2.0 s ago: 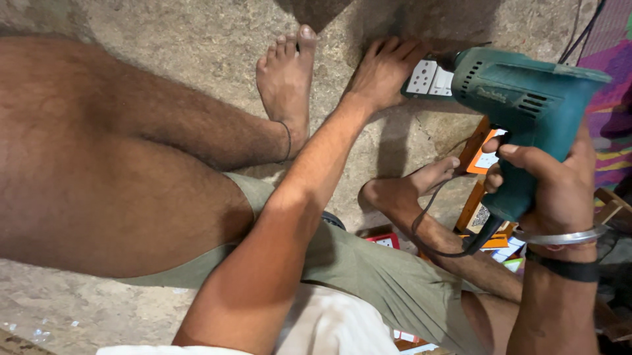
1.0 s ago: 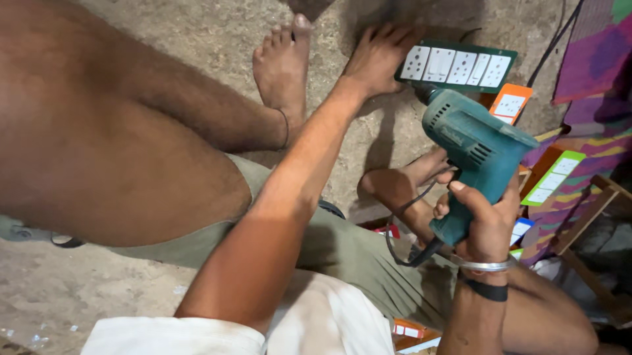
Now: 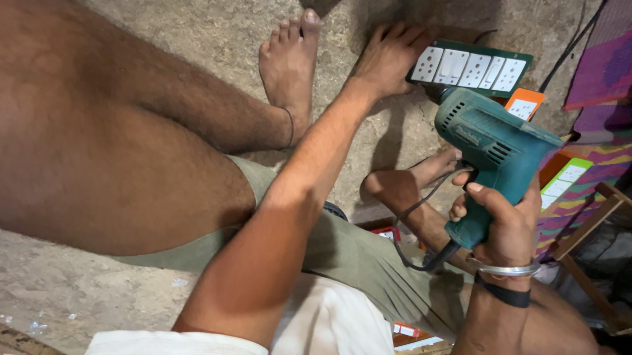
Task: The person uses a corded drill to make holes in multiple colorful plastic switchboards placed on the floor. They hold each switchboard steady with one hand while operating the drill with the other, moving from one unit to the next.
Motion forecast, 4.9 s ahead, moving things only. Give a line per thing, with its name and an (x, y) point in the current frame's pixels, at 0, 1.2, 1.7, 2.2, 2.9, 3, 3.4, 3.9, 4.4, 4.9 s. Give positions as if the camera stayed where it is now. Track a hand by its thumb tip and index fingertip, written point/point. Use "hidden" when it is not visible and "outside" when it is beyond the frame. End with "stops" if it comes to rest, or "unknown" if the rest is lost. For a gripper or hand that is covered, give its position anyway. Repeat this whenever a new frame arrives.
teal corded drill: (493, 145) (483, 196) (484, 195) (497, 203) (510, 207) (506, 206) (504, 203) (499, 199) (559, 184) (545, 158)
dark green switchboard: (469, 69) outside outside hidden hidden hidden hidden hidden hidden hidden
lime green switchboard: hidden hidden hidden outside (435, 105) stops
left hand: (411, 86)/(433, 29) outside outside outside (412, 117)/(442, 79) (415, 115)/(442, 78) (411, 117)/(444, 78) (422, 110)/(444, 76) (415, 111)/(444, 77) (415, 113)/(444, 78)
right hand: (475, 187)/(492, 153) (469, 215)/(463, 201) (467, 219)/(487, 195) (473, 229)/(502, 204) (483, 239)/(507, 210) (480, 240)/(505, 212) (478, 238)/(502, 209) (472, 224)/(504, 203) (526, 210)/(564, 178) (519, 192)/(546, 164)

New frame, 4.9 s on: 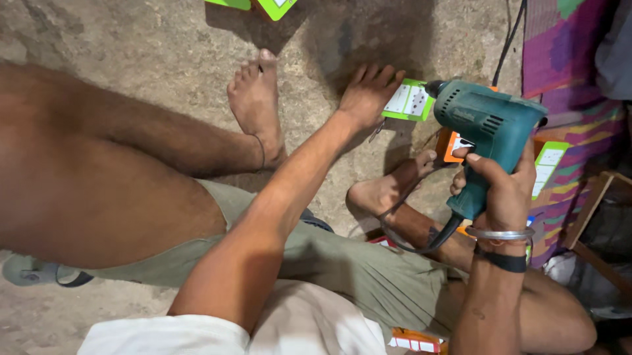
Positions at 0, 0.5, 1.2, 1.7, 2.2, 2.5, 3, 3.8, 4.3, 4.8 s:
teal corded drill: (489, 123) (495, 124) (486, 121) (500, 137) (484, 114) (484, 112) (492, 113) (490, 107) (489, 105) (470, 161)
lime green switchboard: (400, 99) (404, 97) (401, 98) (418, 91) (425, 93) (424, 94) (427, 94) (427, 94) (429, 97) (441, 91)
left hand: (383, 110)/(402, 74) (383, 108)/(404, 71) (387, 104)/(403, 74) (392, 91)/(401, 57) (401, 99)/(408, 65) (403, 100)/(410, 65) (404, 105)/(410, 63) (400, 108)/(410, 67) (404, 100)/(414, 67) (403, 106)/(413, 65)
right hand: (473, 158)/(493, 129) (478, 160)/(499, 130) (465, 153)/(478, 125) (480, 165)/(502, 137) (472, 148)/(490, 116) (473, 145)/(489, 112) (482, 148)/(496, 118) (474, 149)/(506, 106) (480, 143)/(502, 99) (456, 195)/(478, 163)

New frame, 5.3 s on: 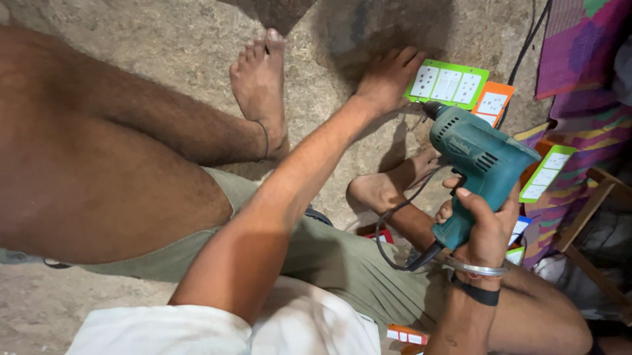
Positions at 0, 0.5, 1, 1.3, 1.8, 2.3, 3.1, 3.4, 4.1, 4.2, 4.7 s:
teal corded drill: (479, 158) (473, 156) (463, 161) (462, 161) (461, 160) (492, 133) (452, 179) (461, 180) (480, 186) (487, 188) (489, 194)
long orange switchboard: hidden hidden hidden hidden hidden hidden outside outside (432, 22) (412, 65) (405, 97)
right hand: (463, 192)/(488, 163) (453, 190)/(482, 157) (441, 197)/(477, 165) (440, 196)/(477, 165) (440, 194)/(472, 166) (472, 172)/(494, 140) (442, 196)/(447, 176) (446, 201)/(466, 177) (461, 212)/(483, 187) (464, 217)/(488, 190) (467, 225)/(493, 195)

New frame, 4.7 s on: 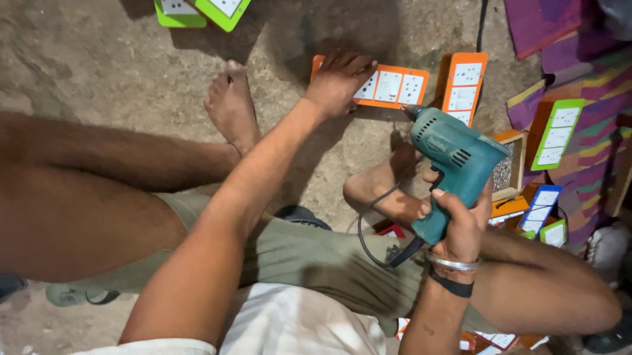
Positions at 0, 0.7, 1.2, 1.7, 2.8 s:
teal corded drill: (455, 158) (455, 155) (464, 129) (472, 100) (480, 89)
right hand: (438, 193)/(463, 159) (437, 190)/(463, 158) (445, 159)/(465, 126) (459, 134)/(480, 100) (462, 124)/(482, 87)

